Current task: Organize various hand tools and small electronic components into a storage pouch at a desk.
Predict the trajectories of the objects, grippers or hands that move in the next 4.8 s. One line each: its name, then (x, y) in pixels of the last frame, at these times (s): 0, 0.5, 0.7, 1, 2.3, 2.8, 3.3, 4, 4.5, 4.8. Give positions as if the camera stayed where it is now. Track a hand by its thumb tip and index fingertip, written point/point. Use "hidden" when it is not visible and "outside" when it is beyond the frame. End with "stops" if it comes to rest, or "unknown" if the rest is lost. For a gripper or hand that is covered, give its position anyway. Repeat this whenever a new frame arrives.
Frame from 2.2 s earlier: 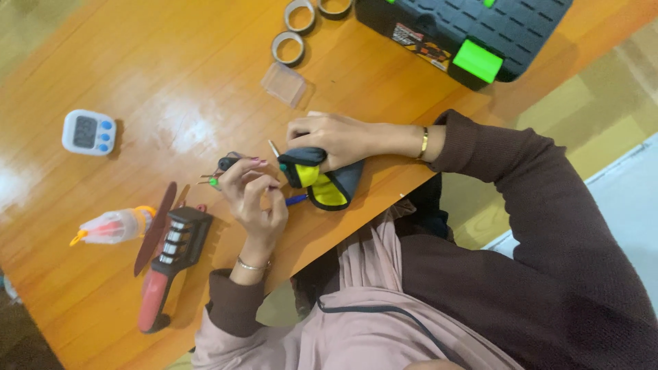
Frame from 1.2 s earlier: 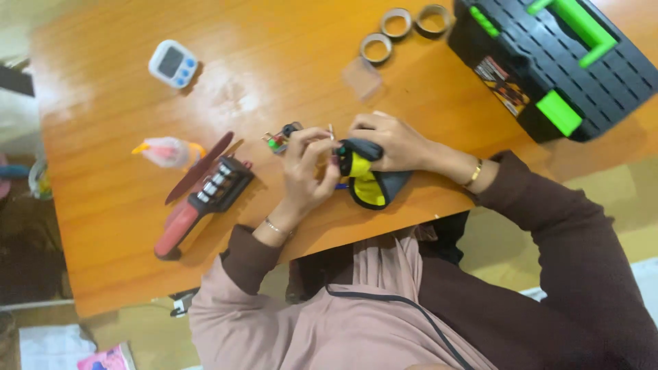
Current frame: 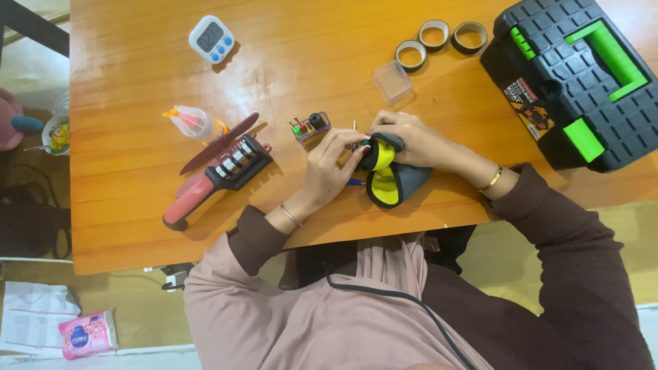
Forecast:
grey and yellow cloth: (392, 171) (394, 173) (397, 173) (397, 175) (394, 172) (396, 170) (393, 168) (395, 164) (407, 154) (407, 162)
left hand: (363, 148)/(362, 137) (354, 144)/(348, 135) (359, 145)/(356, 135) (365, 148)/(364, 135) (361, 147)/(357, 138) (360, 145)/(355, 138) (359, 145)/(355, 138) (357, 149)/(351, 139) (360, 149)/(356, 140) (359, 145)/(359, 136)
right hand: (380, 154)/(372, 139) (388, 156)/(377, 143) (385, 157)/(377, 142) (387, 160)/(378, 145) (391, 163)/(373, 136) (395, 154)/(382, 136) (387, 151)/(377, 133) (395, 145)/(387, 125) (405, 135)/(402, 120) (404, 145)/(398, 131)

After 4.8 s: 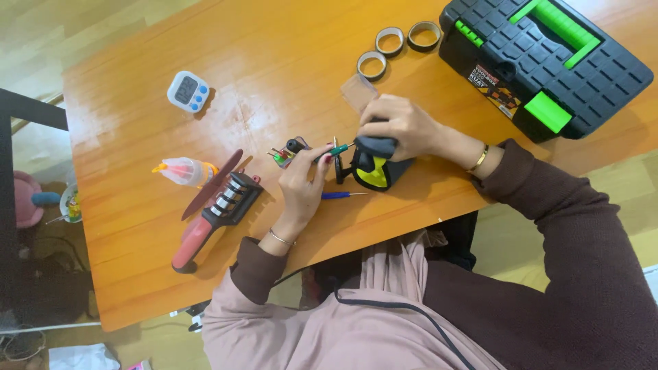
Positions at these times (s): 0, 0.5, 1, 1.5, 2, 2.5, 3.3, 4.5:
grey and yellow cloth: (378, 161) (382, 158) (382, 151) (371, 150) (378, 149) stops
small green screwdriver: (340, 149) (341, 146) (338, 145) (323, 153) (243, 114) (246, 117) (267, 135) (277, 137)
left hand: (328, 154)/(326, 146) (328, 153)/(326, 150) (330, 155)/(327, 148) (314, 164)/(308, 154) (237, 131)/(231, 115) (249, 128)/(236, 110) (273, 131)/(268, 132) (275, 129)/(278, 117)
right hand: (372, 146)/(362, 134) (373, 144)/(363, 135) (376, 135)/(363, 126) (365, 137)/(355, 127) (367, 134)/(357, 125) (364, 139)/(355, 130) stops

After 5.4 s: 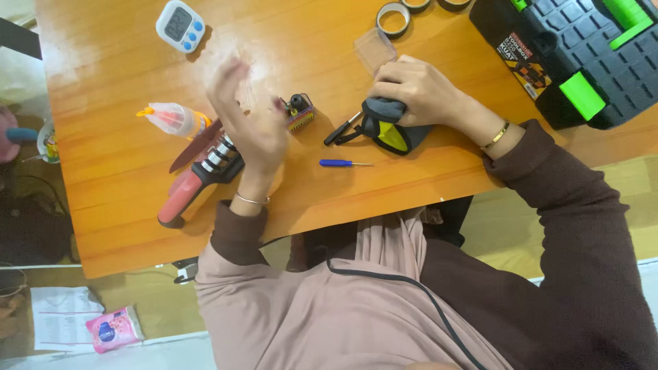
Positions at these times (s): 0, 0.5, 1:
grey and yellow cloth: (391, 125) (408, 91) hidden
left hand: (280, 96)/(260, 74) (361, 149)/(343, 116) (349, 134)/(348, 119)
right hand: (384, 110)/(373, 96) (405, 72)/(409, 58) unknown

